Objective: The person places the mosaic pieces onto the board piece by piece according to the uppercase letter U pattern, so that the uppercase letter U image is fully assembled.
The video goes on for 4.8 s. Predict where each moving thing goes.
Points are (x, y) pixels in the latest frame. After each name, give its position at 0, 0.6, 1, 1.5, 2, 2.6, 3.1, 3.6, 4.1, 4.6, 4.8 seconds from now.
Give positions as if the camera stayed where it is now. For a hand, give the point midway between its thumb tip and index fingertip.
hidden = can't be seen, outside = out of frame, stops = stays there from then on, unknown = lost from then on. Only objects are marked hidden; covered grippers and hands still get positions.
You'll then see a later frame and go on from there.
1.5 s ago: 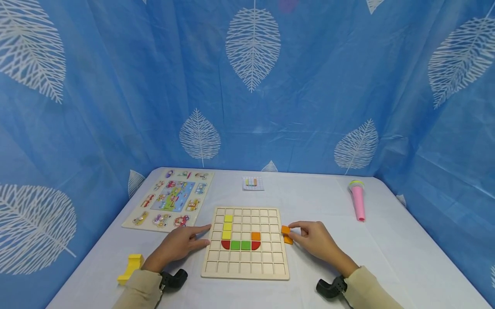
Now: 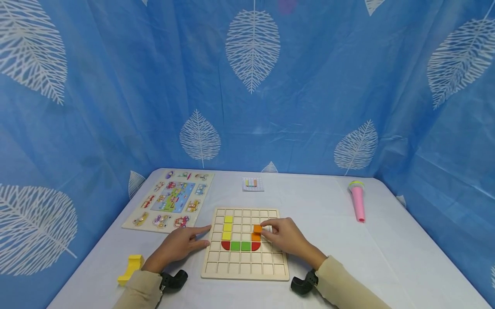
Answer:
orange square mosaic tile: (288, 241) (288, 241) (288, 241) (288, 241) (288, 241) (288, 241) (288, 241) (289, 240) (290, 235) (285, 232) (283, 232)
right hand: (262, 231) (260, 230) (259, 229) (263, 228) (287, 230) (293, 239) (293, 242) (293, 243) (294, 239) (290, 235) (287, 235)

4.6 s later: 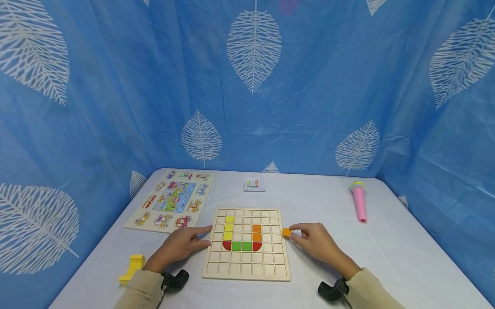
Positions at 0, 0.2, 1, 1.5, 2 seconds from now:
orange square mosaic tile: (286, 233) (284, 232) (269, 228) (266, 223) (257, 220)
right hand: (291, 236) (288, 235) (273, 230) (269, 224) (260, 221)

